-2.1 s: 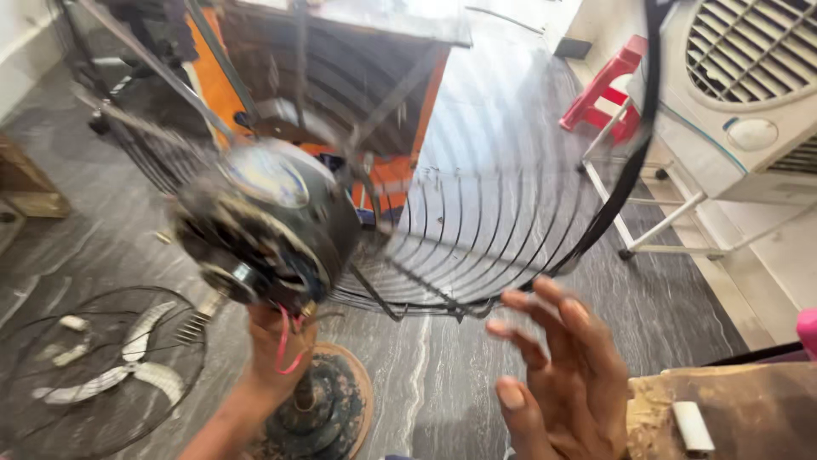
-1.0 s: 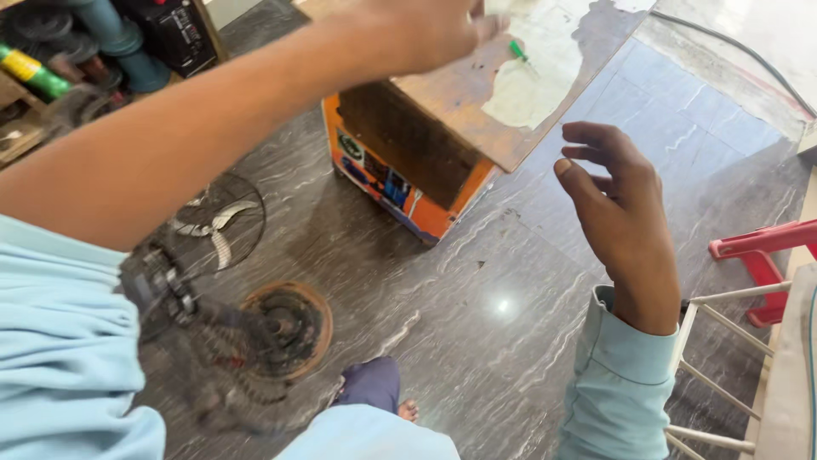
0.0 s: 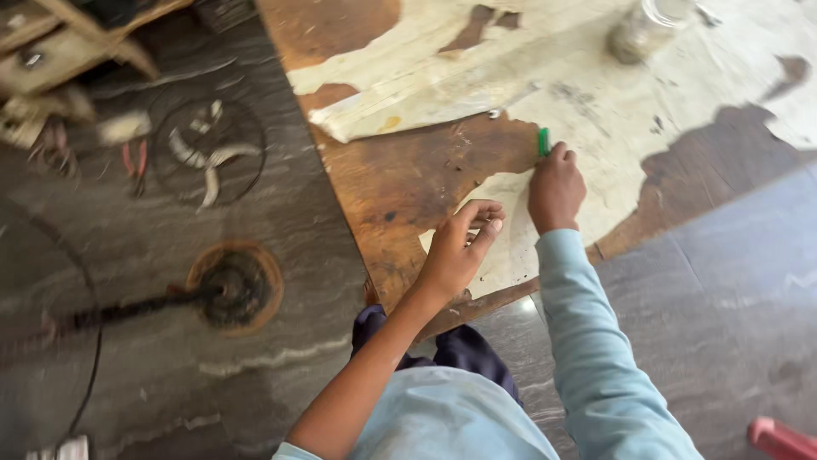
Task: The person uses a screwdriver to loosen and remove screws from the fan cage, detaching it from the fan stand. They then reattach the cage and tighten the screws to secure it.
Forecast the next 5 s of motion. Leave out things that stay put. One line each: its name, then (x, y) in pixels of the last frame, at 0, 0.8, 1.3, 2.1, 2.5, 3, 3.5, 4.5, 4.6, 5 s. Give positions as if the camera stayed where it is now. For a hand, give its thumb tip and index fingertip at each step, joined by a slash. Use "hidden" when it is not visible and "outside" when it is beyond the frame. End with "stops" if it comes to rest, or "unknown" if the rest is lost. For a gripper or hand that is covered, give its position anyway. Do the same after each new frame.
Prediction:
black pedestal fan with wire cage: (64, 326) (64, 326) (64, 326) outside outside outside outside outside outside outside
small green-handled screwdriver: (544, 147) outside hidden hidden hidden outside outside outside outside outside
left hand: (501, 217)/(500, 204) outside unknown
right hand: (540, 160)/(552, 156) (18, 359)/outside unknown

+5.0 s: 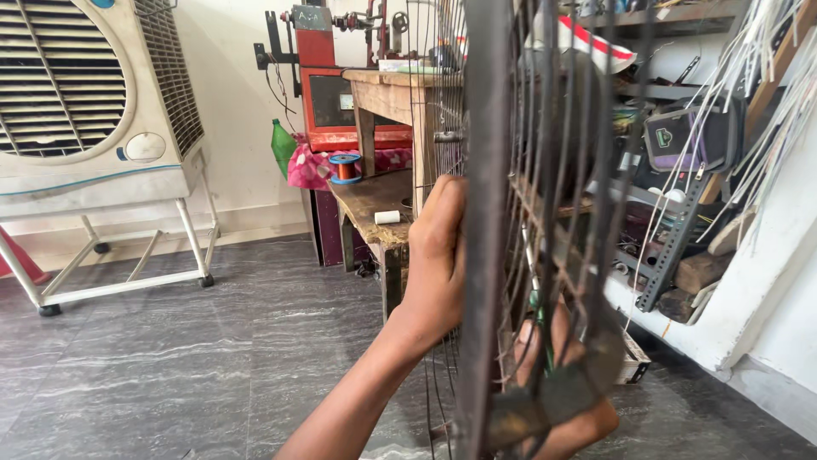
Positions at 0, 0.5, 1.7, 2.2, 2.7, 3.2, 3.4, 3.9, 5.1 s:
black pedestal fan with wire cage: (530, 204) (526, 205) (512, 239) (507, 237) (515, 231) (522, 230) (530, 230) (528, 229) (544, 242)
small green-handled screwdriver: (537, 307) (545, 320) (606, 363) (579, 334) (558, 310) (541, 291) (544, 290) (550, 286) hidden
left hand: (469, 208)/(477, 200) (472, 214)/(474, 203) (465, 201)/(469, 197) (471, 188)/(475, 194) (494, 230)/(458, 158) (478, 205)/(474, 168) (476, 197)/(481, 207) (477, 198)/(482, 199) (475, 226)/(487, 197)
right hand: (533, 327)/(564, 297) (523, 340)/(548, 307) (546, 302)/(561, 304) (533, 289)/(536, 265) (547, 298)/(547, 267) (540, 318)/(558, 282) (528, 333)/(547, 306) (542, 306)/(566, 269) (534, 290)/(547, 275)

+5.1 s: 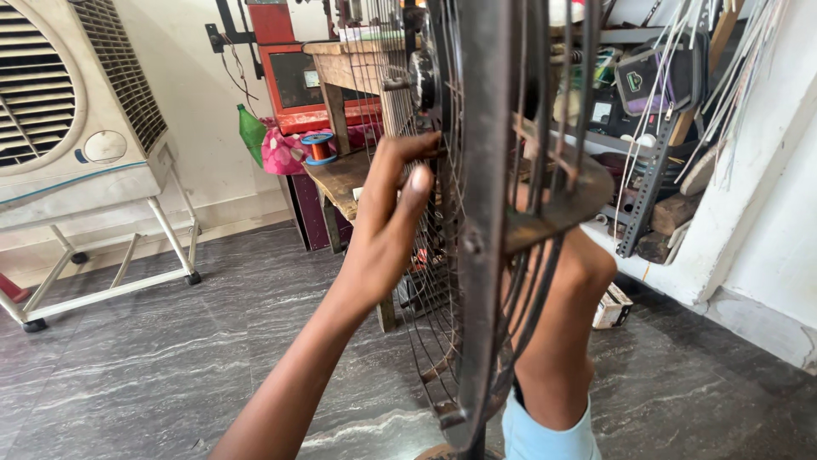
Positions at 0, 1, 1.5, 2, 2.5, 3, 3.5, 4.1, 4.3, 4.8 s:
black pedestal fan with wire cage: (492, 179) (351, 162) (315, 163) (309, 164) (311, 166) (321, 172) (306, 181) (320, 235) stops
small green-handled screwdriver: hidden (416, 265) (410, 247) (412, 237) (417, 254) (475, 407) outside (464, 320) (460, 333) (454, 368)
left hand: (423, 170)/(434, 141) (268, 322)/(265, 306) (271, 325)/(275, 304) (279, 324)/(284, 296) (277, 326)/(276, 285) (281, 331)/(283, 297) (229, 374)/(213, 350) (405, 371)/(422, 329) (386, 367)/(407, 308) (387, 373)/(417, 318)
right hand: (483, 224)/(495, 209) (425, 243)/(429, 217) (422, 244)/(424, 221) (426, 235)/(428, 214) (421, 265)/(418, 246) outside/(418, 444) (408, 443)/(387, 456) (482, 359)/(480, 299) (470, 372)/(480, 304) (441, 406)/(472, 330)

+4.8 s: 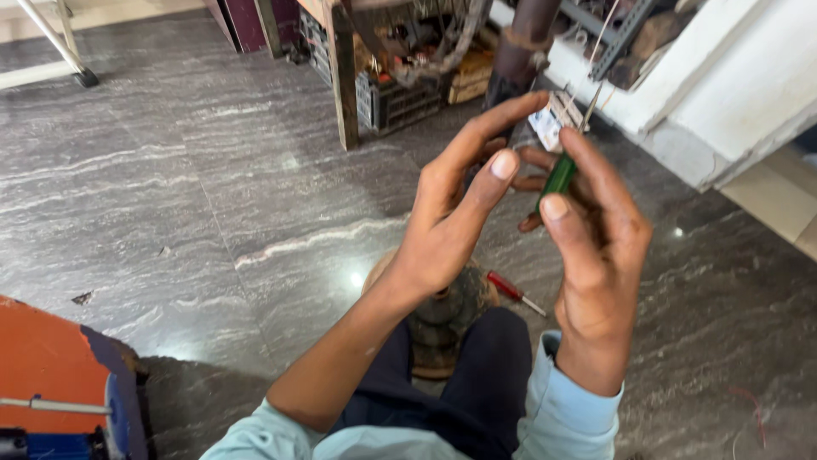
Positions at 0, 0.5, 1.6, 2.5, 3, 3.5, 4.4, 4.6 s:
small green-handled screwdriver: (564, 164) (574, 184) (521, 341) (520, 314) stops
left hand: (504, 164)/(526, 109) (513, 179)/(522, 139) (518, 158)/(508, 96) (489, 127)/(495, 20) (500, 163)/(525, 126) (537, 289)/(545, 282) (485, 423)/(486, 422) (478, 429)/(480, 427)
right hand: (551, 199)/(570, 131) (543, 218)/(571, 160) (519, 322)/(518, 324) (526, 93)/(555, 19) (568, 156)/(580, 121) (574, 364)/(579, 353) (491, 433)/(500, 428) (477, 436)/(489, 432)

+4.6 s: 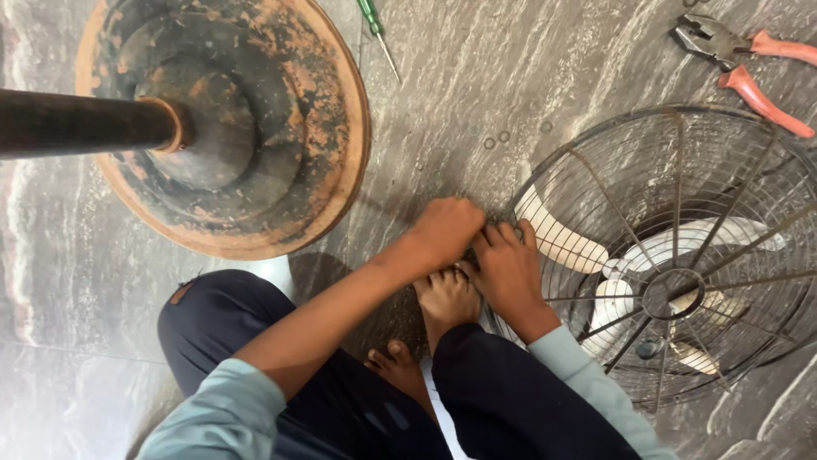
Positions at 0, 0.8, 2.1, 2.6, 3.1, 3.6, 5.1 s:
left hand: (462, 238)/(463, 232) (324, 207)/(340, 204) unknown
right hand: (463, 266)/(474, 244) (363, 138)/(365, 113) unknown

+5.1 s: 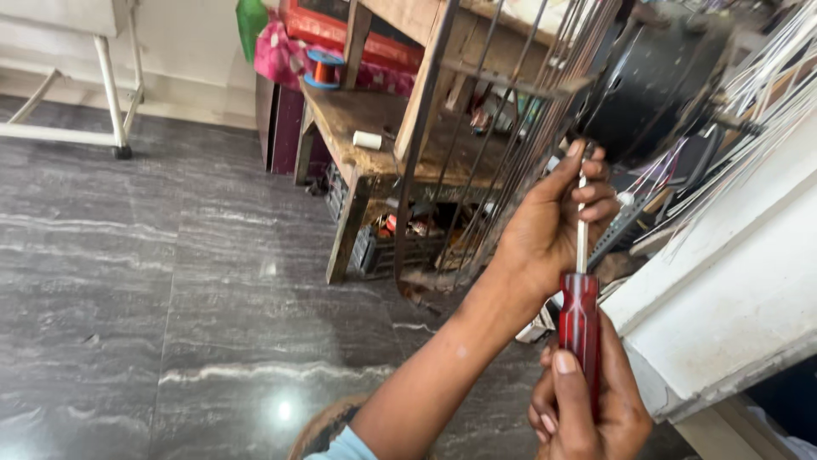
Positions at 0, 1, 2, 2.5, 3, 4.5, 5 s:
small metal screw: (587, 149) (609, 150) (597, 143) stops
left hand: (573, 141)/(594, 147) (596, 144)/(619, 148) (583, 142)/(604, 146) (580, 141)/(602, 146) (583, 141)/(606, 147) (583, 143)/(597, 158) (582, 144)/(594, 157)
right hand: (560, 350)/(584, 296) (582, 347)/(551, 304) (603, 348)/(571, 306) (610, 348)/(583, 305) (625, 353)/(562, 304) (605, 347)/(543, 295) (553, 341)/(556, 316)

